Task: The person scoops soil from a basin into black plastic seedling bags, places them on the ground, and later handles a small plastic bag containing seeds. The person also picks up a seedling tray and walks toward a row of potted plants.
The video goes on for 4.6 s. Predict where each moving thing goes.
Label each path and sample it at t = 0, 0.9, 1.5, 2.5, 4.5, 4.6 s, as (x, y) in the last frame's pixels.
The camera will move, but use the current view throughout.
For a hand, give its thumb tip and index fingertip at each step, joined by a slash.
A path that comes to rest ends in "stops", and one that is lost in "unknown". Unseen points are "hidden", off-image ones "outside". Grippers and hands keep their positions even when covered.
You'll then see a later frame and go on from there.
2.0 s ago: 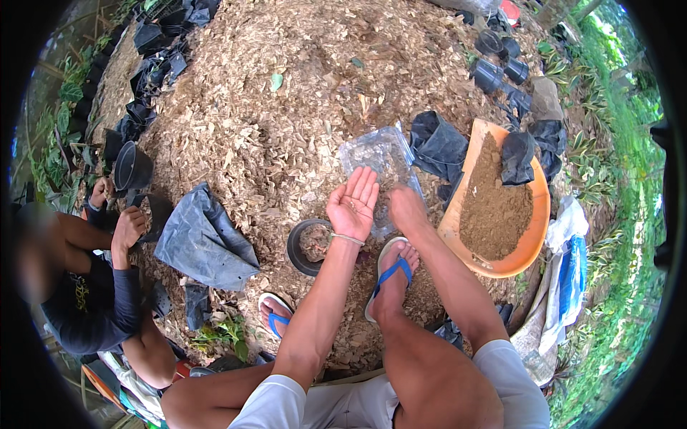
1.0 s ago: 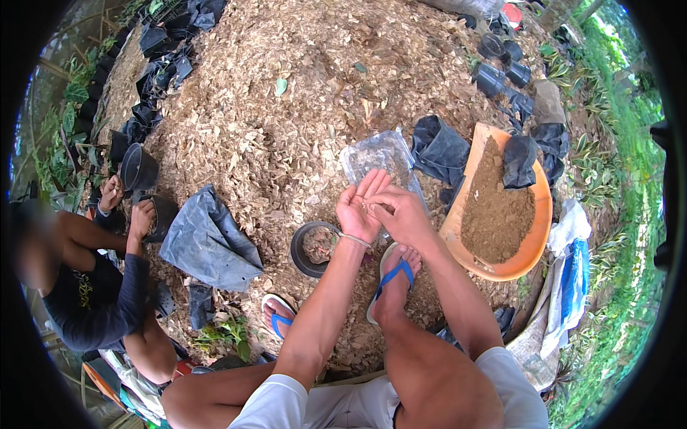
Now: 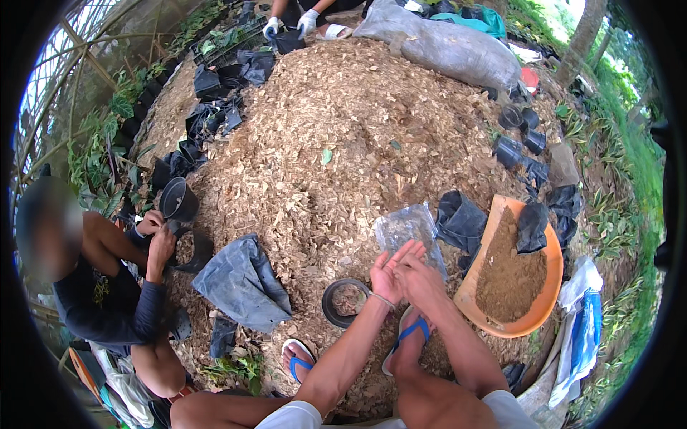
handful of small seeds: (393, 272) (395, 269) (380, 252) (381, 219) (388, 236) (388, 236)
left hand: (388, 250)/(414, 240) (388, 248)/(411, 238) (370, 233)/(393, 222) (368, 200)/(394, 187) (377, 216)/(402, 204) (377, 216)/(402, 204)
right hand: (400, 276)/(399, 275) (412, 266)/(411, 260) (382, 328)/(379, 323) outside/(284, 419) (320, 370)/(321, 359) (319, 367)/(320, 356)

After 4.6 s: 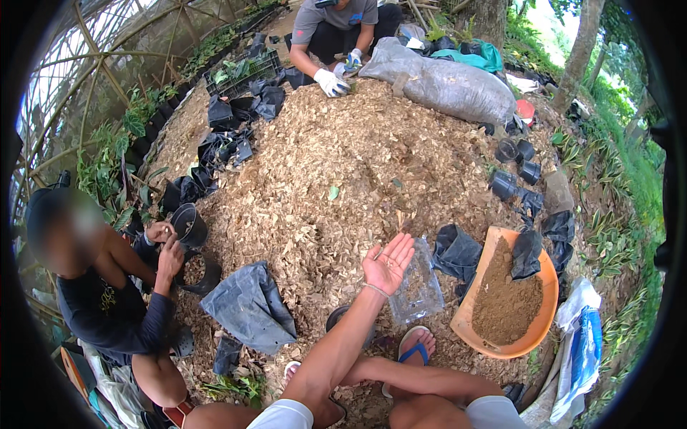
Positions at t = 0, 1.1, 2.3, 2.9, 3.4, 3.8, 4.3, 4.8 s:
handful of small seeds: (389, 263) (387, 270) (386, 276) (389, 278) (390, 279) (390, 280) (399, 276) (409, 281)
left hand: (379, 244)/(402, 234) (378, 251)/(400, 242) (376, 258)/(398, 250) (380, 263)/(401, 254) unknown
right hand: (322, 382)/(323, 373) (408, 295)/(412, 289) (399, 291)/(401, 283) (407, 291)/(406, 286) (408, 289)/(407, 285) (410, 290)/(407, 286) (383, 316)/(377, 300) (345, 356)/(344, 344)

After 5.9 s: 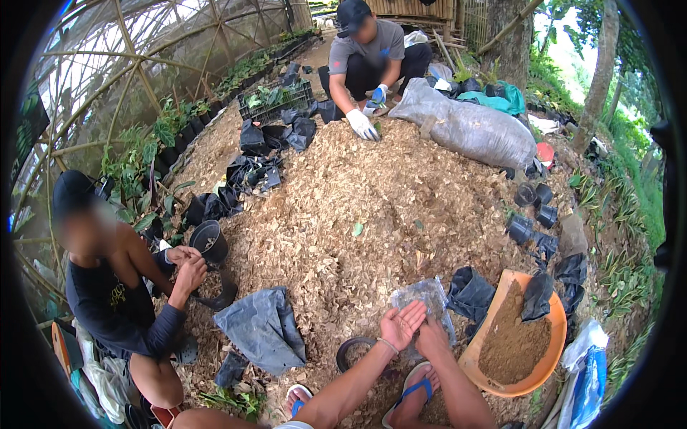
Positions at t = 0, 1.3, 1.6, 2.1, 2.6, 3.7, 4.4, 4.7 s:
handful of small seeds: (403, 324) (401, 326) (401, 326) (400, 327) (397, 326) (385, 295) (391, 317) (392, 318)
left hand: (398, 308)/(417, 301) (397, 310)/(417, 303) (396, 310)/(416, 304) (396, 310)/(415, 304) (393, 309)/(412, 302) (375, 277)/(394, 263) (384, 300)/(403, 290) unknown
right hand: (420, 337)/(421, 327) (424, 338)/(421, 332) (423, 337)/(422, 331) (422, 339)/(420, 333) (425, 334)/(424, 330) (421, 330)/(423, 320) (426, 319)/(425, 317) (427, 319)/(424, 319)

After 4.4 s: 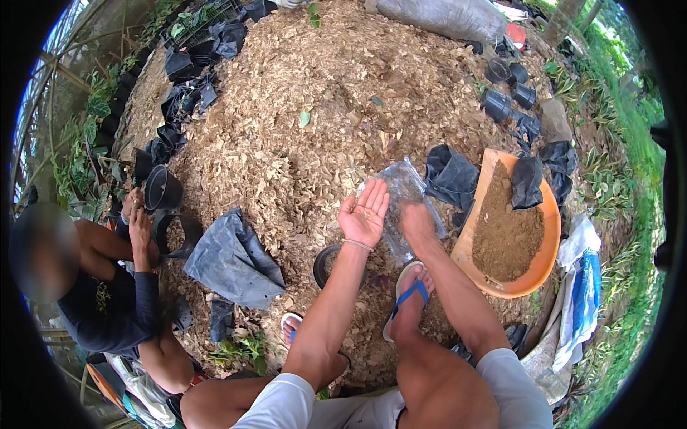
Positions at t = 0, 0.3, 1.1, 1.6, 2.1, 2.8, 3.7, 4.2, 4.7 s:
right hand: (406, 210)/(404, 209) (407, 210)/(403, 210) (409, 211)/(405, 209) (402, 209)/(403, 206) (411, 208)/(410, 202) (422, 219)/(419, 213) (417, 225)/(415, 224) (418, 223)/(417, 225) (414, 223)/(414, 220)

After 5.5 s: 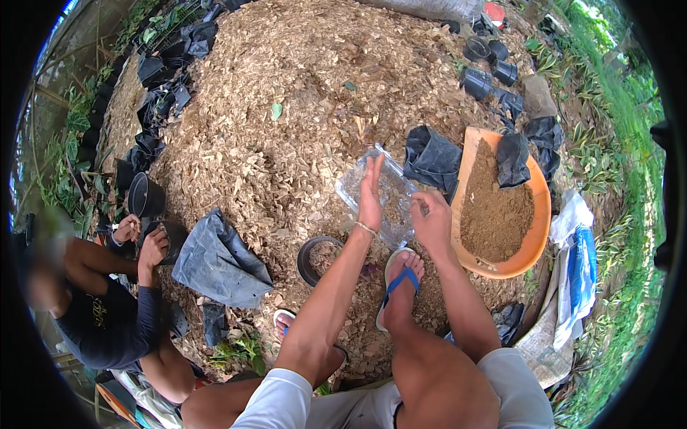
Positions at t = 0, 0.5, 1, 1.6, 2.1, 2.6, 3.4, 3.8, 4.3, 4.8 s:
clear plastic tray: (386, 197) (384, 198) (381, 202) (373, 214) (373, 212) (368, 215) (465, 247) (494, 257) (475, 265) (443, 243)
small black round pot with wood shavings: (323, 262) (323, 262) (325, 263) (359, 202) (373, 202) (364, 204) (473, 237) (506, 250) (483, 260) (449, 236)
left hand: (364, 169)/(381, 153) (368, 202)/(379, 176) (323, 249)/(320, 229) (332, 197)/(335, 195) (347, 198)/(344, 192) (344, 199)/(322, 185) (440, 223)/(415, 202) (472, 224)/(455, 216) (457, 248)/(459, 242) (429, 232)/(428, 214)
right hand: (417, 204)/(417, 196) (419, 215)/(428, 199) (415, 220)/(415, 209) (403, 231)/(404, 224) (396, 238)/(399, 214) (391, 243)/(391, 217) (463, 288)/(477, 253) (487, 296)/(503, 265) (474, 306)/(489, 272) (456, 285)/(463, 245)

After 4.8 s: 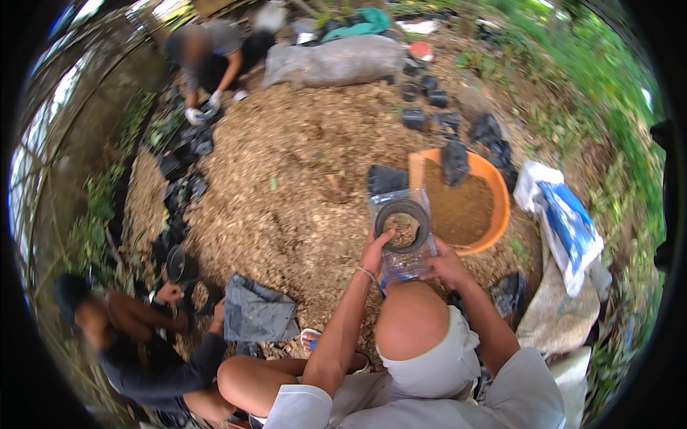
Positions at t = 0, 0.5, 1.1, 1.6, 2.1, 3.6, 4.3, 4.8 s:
clear plastic tray: (403, 235) (335, 217) (282, 203) (206, 207) (152, 220) (78, 367) hidden (74, 346)
small black round pot with wood shavings: (401, 226) (331, 207) (279, 198) (206, 205) (161, 218) (78, 367) hidden (74, 348)
left hand: (389, 229)/(389, 221) (321, 217)/(319, 209) (271, 208)/(266, 202) (194, 216)/(198, 212) (151, 238)/(157, 237) unknown
right hand: (426, 263)/(423, 234) (359, 228)/(355, 213) (298, 207)/(299, 194) (222, 186)/(232, 183) (135, 212)/(167, 188) unknown

